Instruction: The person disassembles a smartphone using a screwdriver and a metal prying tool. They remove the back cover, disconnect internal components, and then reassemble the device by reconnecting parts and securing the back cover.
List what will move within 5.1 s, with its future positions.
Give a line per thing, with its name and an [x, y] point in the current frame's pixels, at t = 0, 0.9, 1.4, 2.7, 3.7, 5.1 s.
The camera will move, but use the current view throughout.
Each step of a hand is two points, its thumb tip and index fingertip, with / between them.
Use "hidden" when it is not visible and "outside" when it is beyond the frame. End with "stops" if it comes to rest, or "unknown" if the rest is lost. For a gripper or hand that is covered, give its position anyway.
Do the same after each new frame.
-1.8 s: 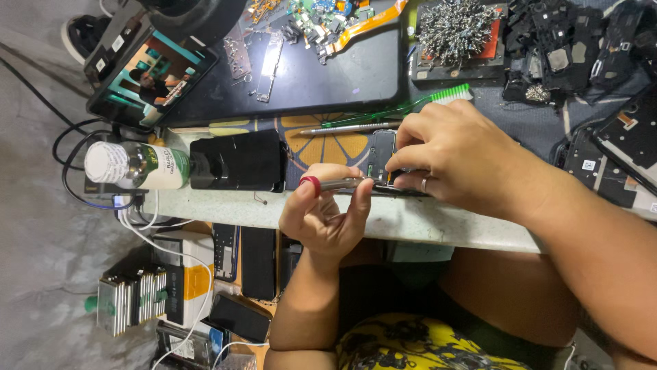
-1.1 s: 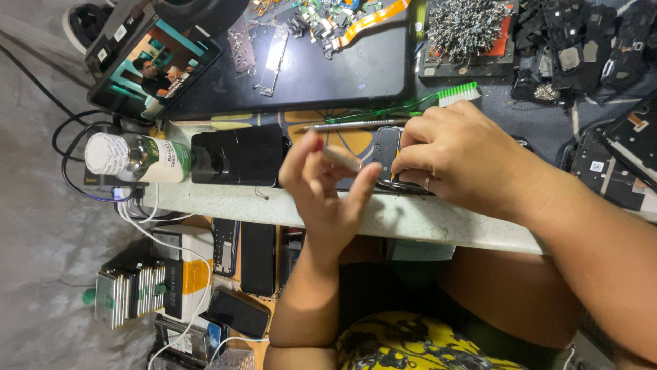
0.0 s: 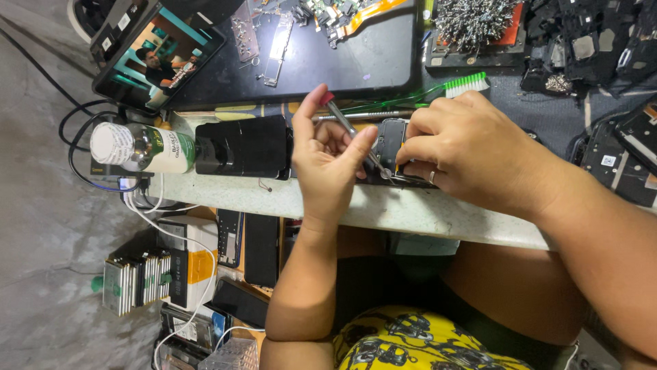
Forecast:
red-capped precision screwdriver: [353, 134] [325, 155] [350, 165] [368, 172] [362, 173] [357, 138]
left hand: [374, 133]/[329, 88] [343, 159]/[278, 135] [365, 169]/[324, 154] [386, 172]/[349, 162] [383, 178]/[338, 173] [365, 130]/[326, 93]
right hand: [415, 171]/[408, 166] [414, 169]/[407, 161] [413, 168]/[404, 161] [417, 165]/[407, 161] [419, 168]/[409, 161] [429, 172]/[408, 164]

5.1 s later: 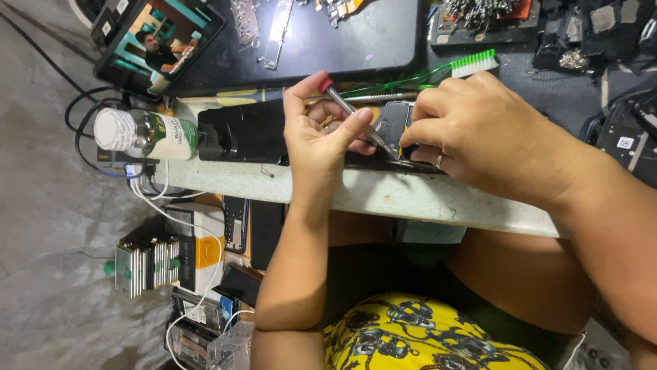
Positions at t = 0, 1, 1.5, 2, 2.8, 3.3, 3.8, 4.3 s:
red-capped precision screwdriver: [359, 120] [360, 123] [358, 123] [359, 123] [359, 115] [323, 114] [342, 119] [333, 131]
opened smartphone: [407, 136] [407, 136] [407, 136] [407, 136] [407, 136] [407, 136] [432, 134] [420, 132]
left hand: [368, 111]/[327, 73] [370, 113]/[334, 73] [367, 115]/[331, 73] [367, 112]/[330, 73] [358, 109]/[323, 71] [341, 112]/[297, 74] [350, 139]/[346, 120] [343, 100]/[337, 89]
right hand: [434, 156]/[413, 147] [424, 152]/[410, 147] [429, 145]/[410, 142] [444, 116]/[440, 103] [559, 219]/[553, 195] [506, 130]/[520, 95] [453, 145]/[462, 106] [439, 154]/[454, 137]

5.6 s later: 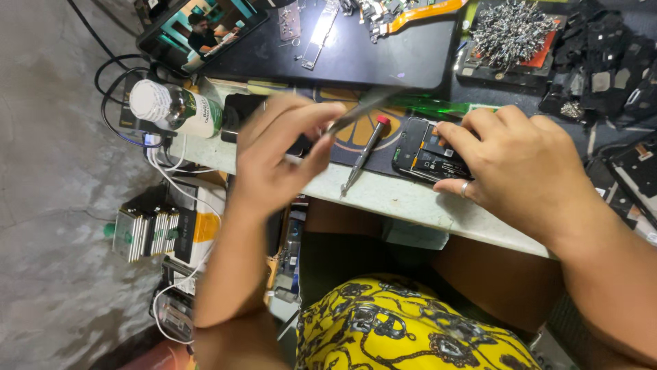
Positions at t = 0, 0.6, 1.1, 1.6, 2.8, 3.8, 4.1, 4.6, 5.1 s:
metal prying blade tool: [347, 118] [357, 200] [370, 213] [374, 220] [394, 224] [398, 218] [395, 225] stops
opened smartphone: [439, 156] [450, 177] [448, 177] [449, 176] [453, 192] [473, 182] stops
small black plastic phone cover piece: [409, 144] [409, 144] [409, 144] [409, 144] [426, 134] [460, 105] [523, 79] [568, 65] [603, 54]
left hand: [328, 136]/[330, 108] [388, 183]/[376, 175] [403, 188]/[390, 182] [407, 188]/[394, 183] [417, 201]/[397, 201] [417, 196]/[399, 199] [412, 194]/[399, 199] [406, 194]/[401, 198] [403, 196]/[402, 197]
right hand: [441, 189]/[447, 126] [435, 196]/[445, 123] [442, 199]/[442, 129] [440, 198]/[442, 129] [447, 147]/[424, 126] [472, 95]/[461, 71] [555, 69]/[549, 49] [643, 58]/[646, 49] [619, 68]/[624, 66]

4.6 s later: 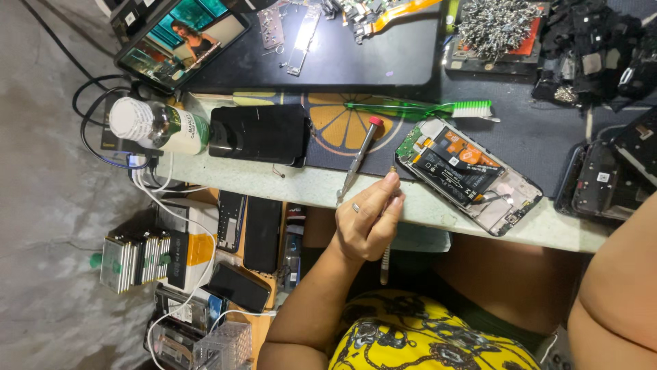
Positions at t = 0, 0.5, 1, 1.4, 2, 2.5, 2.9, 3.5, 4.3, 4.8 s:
metal prying blade tool: [390, 231] [390, 230] [390, 229] [377, 229] [391, 209] [395, 205] [397, 206] [402, 207] stops
opened smartphone: [469, 176] [469, 176] [469, 176] [469, 176] [448, 175] [449, 171] stops
small black plastic phone cover piece: [556, 56] [590, 44] [582, 51] hidden hidden hidden hidden hidden hidden hidden
left hand: [401, 193]/[396, 198] [399, 195]/[397, 197] [400, 196]/[397, 198] [399, 197]/[391, 195] [409, 184]/[396, 181] [409, 184]/[400, 179] [411, 182]/[401, 180] [417, 184]/[405, 182] [414, 184]/[406, 180] [422, 186]/[408, 183]
right hand: [630, 46]/[632, 36] [607, 57]/[612, 55] [593, 70]/[594, 66] [551, 84]/[554, 69] [448, 177]/[441, 143] stops

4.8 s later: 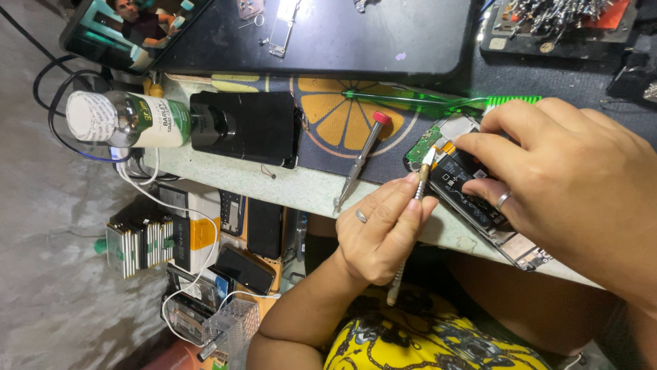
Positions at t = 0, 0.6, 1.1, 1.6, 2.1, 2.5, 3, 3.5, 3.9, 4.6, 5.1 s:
metal prying blade tool: [412, 226] [412, 224] [411, 226] [412, 226] [406, 234] [372, 244] [375, 245] [373, 237] [379, 249] [365, 238] [377, 254]
opened smartphone: [467, 182] [466, 181] [465, 182] [467, 183] [464, 184] [465, 191] [456, 196] [451, 198] [449, 182] stops
left hand: [436, 198]/[417, 199] [419, 201]/[414, 197] [426, 200]/[416, 200] [425, 205]/[416, 206] [420, 214]/[412, 212] [399, 212]/[380, 218] [402, 213]/[385, 217] [398, 209]/[384, 211] [404, 220]/[390, 224] [401, 222]/[385, 221] [403, 223]/[397, 225]
right hand: [472, 191]/[466, 145] [469, 192]/[463, 144] [468, 197]/[461, 145] [468, 195]/[457, 145] [473, 196]/[448, 150] [462, 211]/[449, 147] [454, 207]/[448, 163] [456, 212]/[454, 173] [470, 223]/[453, 169] [489, 226]/[462, 177] [472, 216]/[474, 174]

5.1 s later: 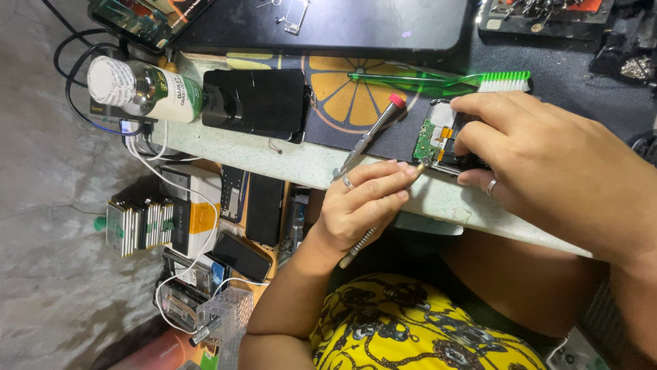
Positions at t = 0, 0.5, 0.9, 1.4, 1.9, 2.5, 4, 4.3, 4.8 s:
metal prying blade tool: [380, 220] [376, 213] [386, 209] [387, 209] [384, 209] [375, 208] [366, 216] [363, 214] [372, 207]
opened smartphone: [455, 146] [480, 152] [492, 146] [492, 146] [492, 146] [445, 124] [459, 144] [459, 144] [454, 141]
left hand: [405, 192]/[400, 191] [409, 188]/[393, 187] [415, 187]/[397, 187] [416, 186]/[398, 186] [414, 185]/[396, 187] [410, 186]/[387, 186] [397, 189]/[383, 191] [398, 186]/[384, 187] [397, 179]/[390, 174]
right hand: [469, 184]/[472, 143] [507, 145]/[479, 132] [512, 169]/[515, 144] [505, 159]/[510, 152] [502, 153]/[510, 142] [444, 166]/[450, 155] [470, 172]/[482, 152] [470, 172]/[482, 151] [466, 184]/[446, 147]

